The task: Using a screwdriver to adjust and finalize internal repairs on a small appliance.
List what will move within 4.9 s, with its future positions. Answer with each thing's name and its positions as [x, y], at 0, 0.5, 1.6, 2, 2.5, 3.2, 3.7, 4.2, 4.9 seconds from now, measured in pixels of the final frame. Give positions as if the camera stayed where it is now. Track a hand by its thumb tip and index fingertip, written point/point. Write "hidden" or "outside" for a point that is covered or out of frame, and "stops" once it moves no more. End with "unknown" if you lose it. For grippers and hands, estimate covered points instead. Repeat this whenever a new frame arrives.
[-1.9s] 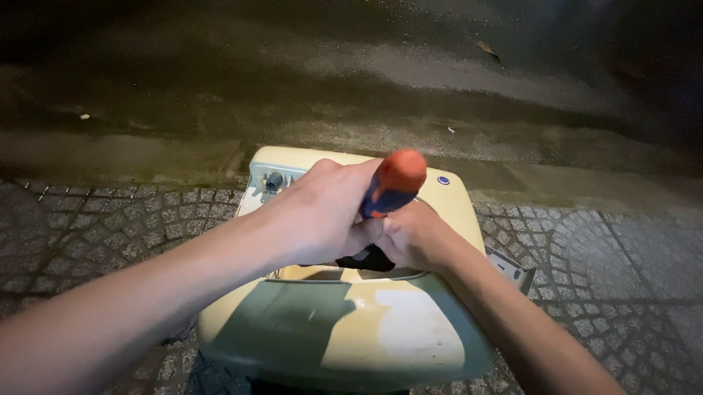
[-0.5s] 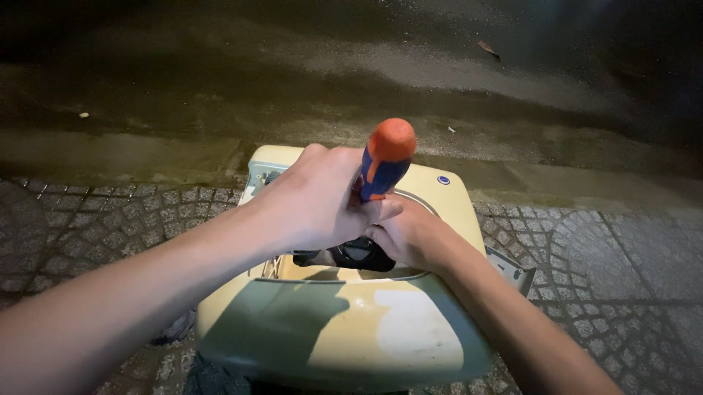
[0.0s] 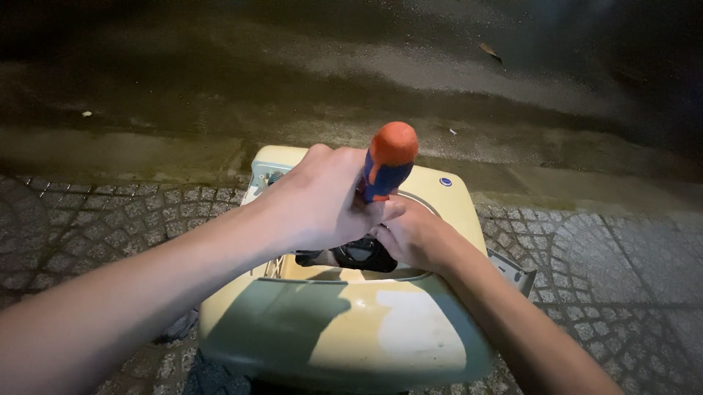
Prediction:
screwdriver with blue and orange handle: [386, 172] [387, 173] [442, 255] [417, 200] [400, 189] [411, 192] [408, 198] [407, 202] [409, 256]
left hand: [372, 216]/[367, 209] [372, 215]/[366, 211] [381, 264]/[447, 239] [396, 225]/[401, 217] [392, 225]/[388, 216] [384, 226]/[381, 221] [381, 232]/[379, 224] [379, 235]/[378, 226] [380, 268]/[395, 247]
right hand: [361, 226]/[373, 224] [362, 225]/[371, 224] [458, 244]/[428, 220] [393, 240]/[382, 226] [393, 240]/[378, 234] [392, 243]/[381, 233] [387, 246]/[381, 235] [392, 249]/[377, 232] [393, 236]/[385, 228]

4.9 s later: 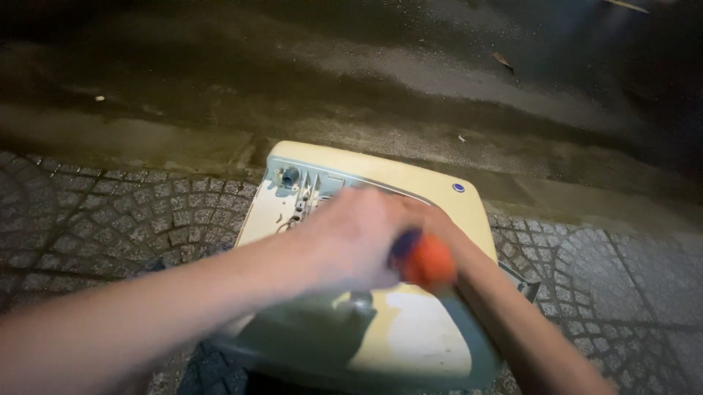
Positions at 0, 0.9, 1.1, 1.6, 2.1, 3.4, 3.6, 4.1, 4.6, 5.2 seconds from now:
screwdriver with blue and orange handle: [417, 257] [406, 201] [409, 204] [420, 233] [417, 317] [407, 208] [410, 213] [426, 293] [429, 264] [416, 230]
left hand: [388, 267]/[404, 247] [392, 234]/[371, 229] [396, 234]/[381, 231] [404, 258]/[400, 244] [390, 289]/[398, 280] [391, 236]/[375, 230] [397, 240]/[385, 231] [397, 284]/[401, 267] [401, 268]/[411, 243] [392, 248]/[403, 239]
right hand: [399, 237]/[391, 229] [395, 240]/[394, 235] [398, 242]/[384, 234] [395, 243]/[383, 229] [392, 247]/[380, 224] [406, 236]/[388, 234] [404, 240]/[382, 229] [399, 265]/[383, 227] [390, 249]/[389, 234] [394, 240]/[387, 231]

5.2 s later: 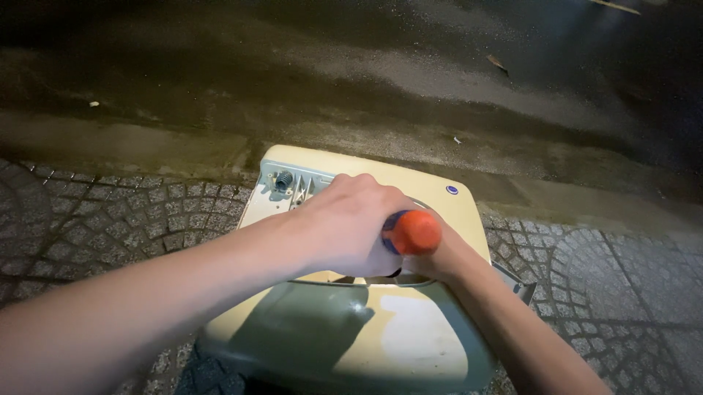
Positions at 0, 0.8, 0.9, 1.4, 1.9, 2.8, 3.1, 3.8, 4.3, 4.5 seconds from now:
screwdriver with blue and orange handle: [409, 233] [405, 217] [402, 217] [405, 221] [418, 240] [421, 254] [413, 228] [376, 149] [310, 130] [310, 137]
left hand: [385, 251]/[397, 242] [381, 242]/[376, 234] [382, 242]/[378, 234] [386, 244]/[385, 235] [392, 252]/[405, 243] [397, 262]/[405, 244] [391, 245]/[400, 226] [402, 178]/[397, 180] [360, 167]/[352, 180] [356, 174]/[348, 185]
right hand: [389, 242]/[382, 234] [384, 235]/[375, 225] [386, 236]/[377, 227] [385, 233]/[376, 225] [386, 232]/[378, 225] [390, 236]/[381, 231] [389, 255]/[380, 235] [382, 205]/[381, 207] [369, 226]/[364, 206] [367, 223]/[363, 206]

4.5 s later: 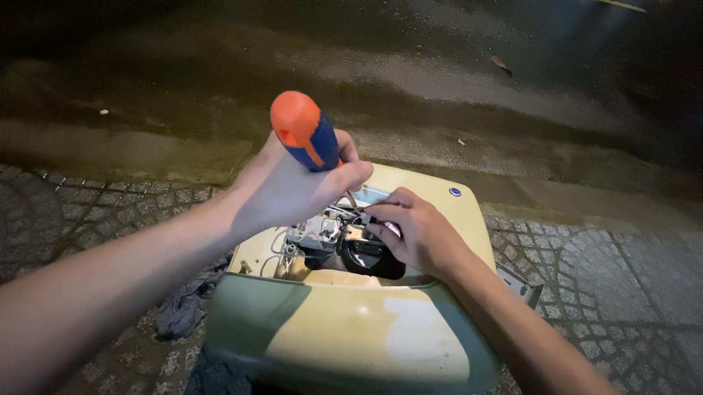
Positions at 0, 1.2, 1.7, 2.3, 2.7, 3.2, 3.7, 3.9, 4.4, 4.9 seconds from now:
screwdriver with blue and orange handle: [312, 143] [361, 225] [360, 221] [364, 239] [388, 256] [397, 257] [398, 251] [400, 249] [382, 183] [396, 234]
left hand: [358, 178]/[350, 189] [328, 230]/[350, 219] [328, 230]/[351, 217] [334, 239]/[363, 228] [369, 238]/[391, 244] [379, 229]/[394, 237] [382, 226]/[392, 227] [379, 231]/[390, 226] [359, 202]/[381, 197] [367, 243]/[372, 239]
right hand: [370, 226]/[366, 210] [392, 238]/[383, 225] [380, 234]/[384, 228] [392, 220]/[381, 207] [429, 172]/[426, 166] [424, 171]/[426, 167] [421, 172]/[425, 168] [422, 172]/[426, 169] [432, 169]/[432, 165] [485, 161]/[474, 160]

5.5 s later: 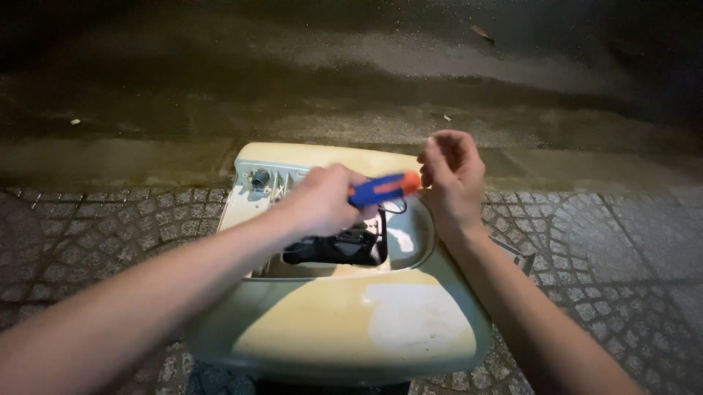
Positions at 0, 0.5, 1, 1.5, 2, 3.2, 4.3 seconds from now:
screwdriver with blue and orange handle: [372, 192] [363, 154] [363, 154] [365, 146] [333, 88] [362, 181] [337, 130]
small dark screw: hidden hidden hidden hidden [399, 152] [487, 125] [436, 139]
left hand: [366, 219]/[376, 209] [368, 200]/[382, 187] [371, 195]/[377, 189] [368, 187]/[372, 187] [366, 102]/[345, 135] [331, 189]/[356, 197] [345, 149]/[342, 155]
right hand: [431, 137]/[433, 137] [380, 178]/[391, 159] [376, 190]/[376, 181] [380, 181]/[376, 183] [407, 154]/[400, 150] [486, 130]/[465, 132] [435, 147]/[429, 153]

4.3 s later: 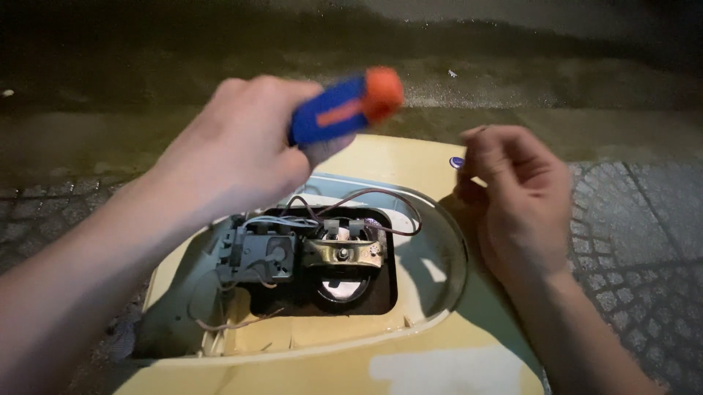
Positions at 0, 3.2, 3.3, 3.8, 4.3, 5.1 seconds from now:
screwdriver with blue and orange handle: [327, 116] outside [220, 381] [367, 270] [396, 292] [405, 273]
small dark screw: [480, 129] hidden [411, 195] [454, 169] [477, 148] hidden
left hand: [340, 145]/[336, 154] outside outside [329, 300]/[352, 281] [356, 289]/[360, 280] [371, 283]/[370, 254]
right hand: [478, 141]/[468, 150] [399, 222]/[385, 232] [415, 200]/[404, 223] [461, 170]/[447, 184] [482, 150]/[468, 167] [424, 149]/[431, 167]

